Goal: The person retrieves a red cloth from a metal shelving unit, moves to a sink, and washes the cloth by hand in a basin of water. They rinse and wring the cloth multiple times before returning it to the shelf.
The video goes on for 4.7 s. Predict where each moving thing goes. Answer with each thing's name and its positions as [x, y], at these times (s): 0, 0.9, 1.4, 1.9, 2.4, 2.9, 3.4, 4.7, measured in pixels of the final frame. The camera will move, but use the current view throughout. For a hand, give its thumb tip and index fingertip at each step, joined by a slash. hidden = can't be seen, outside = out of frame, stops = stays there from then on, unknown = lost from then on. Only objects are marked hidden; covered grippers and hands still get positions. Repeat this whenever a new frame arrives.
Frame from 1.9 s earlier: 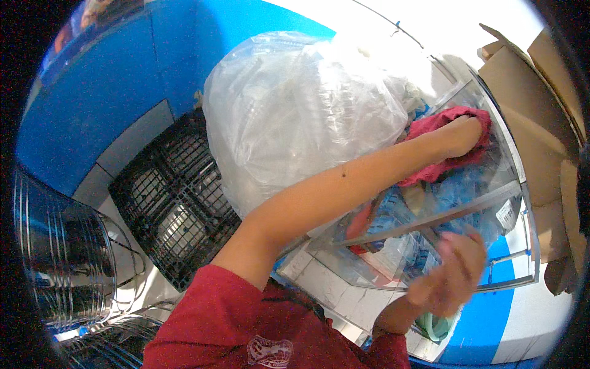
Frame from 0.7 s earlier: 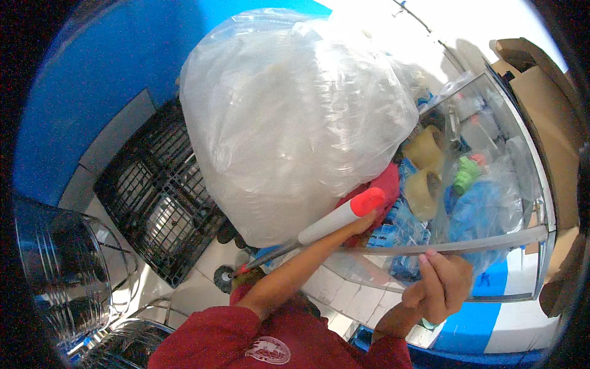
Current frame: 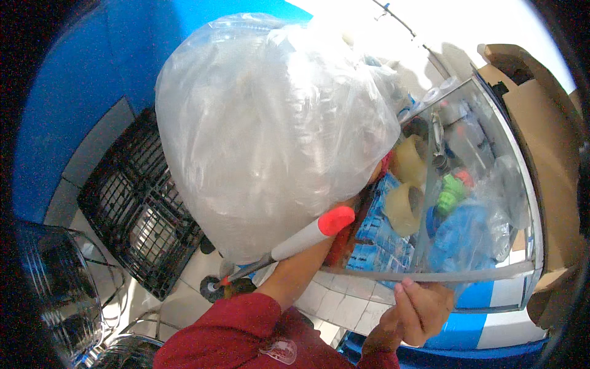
red cloth: [383, 164] [414, 172] [411, 181] [303, 260] [287, 251] [293, 302] [413, 314] [296, 289]
left hand: [393, 156]/[394, 141] [432, 185]/[436, 161] [429, 227]/[439, 205] [323, 281]/[326, 263] [297, 287]/[298, 276] [308, 323]/[307, 306] [385, 322]/[403, 309] [292, 293]/[287, 280]
right hand: [396, 304]/[395, 289] [402, 284]/[389, 271] [399, 248]/[395, 236] [355, 298]/[348, 294] [326, 313]/[318, 310] [322, 339]/[317, 331] [425, 321]/[442, 309] [310, 299]/[313, 289]

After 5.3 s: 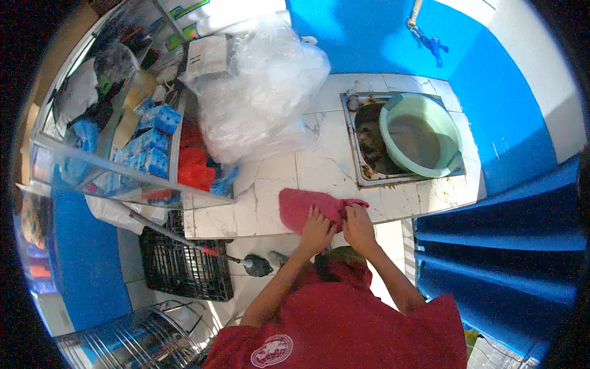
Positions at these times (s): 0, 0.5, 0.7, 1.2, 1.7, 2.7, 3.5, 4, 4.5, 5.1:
red cloth: [315, 208] [226, 220] [218, 220] [309, 219] [418, 210] [458, 136] [404, 78] [390, 81] [337, 171] [340, 101]
left hand: [333, 228]/[328, 219] [239, 230]/[225, 224] [221, 227]/[208, 222] [319, 236]/[310, 229] [427, 240]/[419, 216] [370, 183]/[371, 182] [378, 162]/[380, 162] [346, 172]/[348, 170] [325, 201]/[325, 194] [305, 200]/[311, 194]
right hand: [343, 222]/[346, 209] [245, 233]/[245, 215] [230, 234]/[232, 216] [339, 238]/[344, 219] [437, 214]/[448, 199] [454, 147]/[454, 130] [398, 94]/[390, 84] [397, 90]/[387, 82] [346, 201]/[337, 187] [323, 114]/[322, 102]

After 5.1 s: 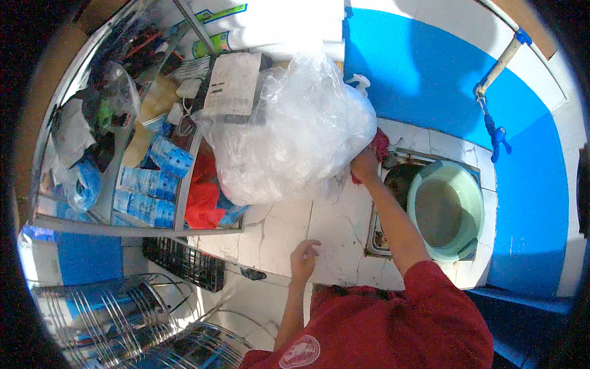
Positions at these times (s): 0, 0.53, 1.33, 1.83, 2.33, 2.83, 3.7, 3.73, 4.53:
red cloth: [376, 149] [372, 154] [358, 200] [357, 203] [354, 135] [357, 143] [326, 204] [326, 205] [336, 204]
white spray bottle: [360, 90] [360, 90] [352, 100] [330, 100] [405, 119] [414, 148] [359, 99] stops
left hand: [310, 248]/[317, 245] [315, 235]/[322, 232] [368, 131]/[345, 119] [346, 106]/[323, 107] [387, 136]/[371, 125] [382, 164]/[372, 148] [352, 114]/[333, 111] [353, 115]/[334, 112] [386, 134]/[361, 135]
right hand: [355, 159]/[357, 145] [350, 165]/[349, 150] [350, 236]/[347, 215] [346, 237]/[343, 217] [340, 156]/[339, 146] [346, 176]/[345, 160] [336, 250]/[334, 239] [337, 251]/[335, 239] [343, 247]/[339, 231]

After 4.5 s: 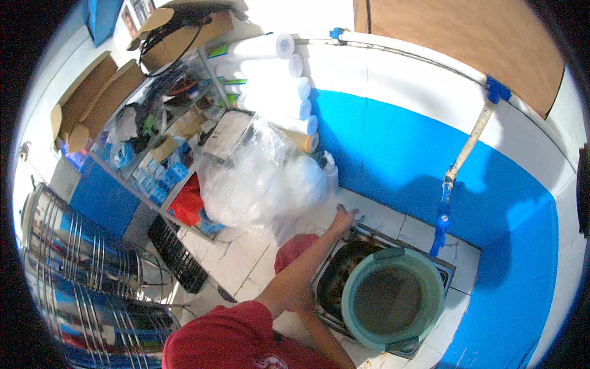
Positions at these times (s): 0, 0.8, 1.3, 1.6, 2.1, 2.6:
red cloth: [295, 256] [287, 269] [241, 278] [246, 285] [205, 254] [195, 241]
left hand: [359, 209]/[342, 205] [263, 288]/[263, 280] [229, 296]/[227, 288] [225, 300]/[225, 295] [197, 284]/[201, 284] [212, 259]/[214, 259]
right hand: [285, 293]/[288, 278] [287, 295]/[287, 279] [236, 288]/[240, 277] [246, 295]/[245, 279] [204, 257]/[199, 243] [193, 242]/[191, 228]

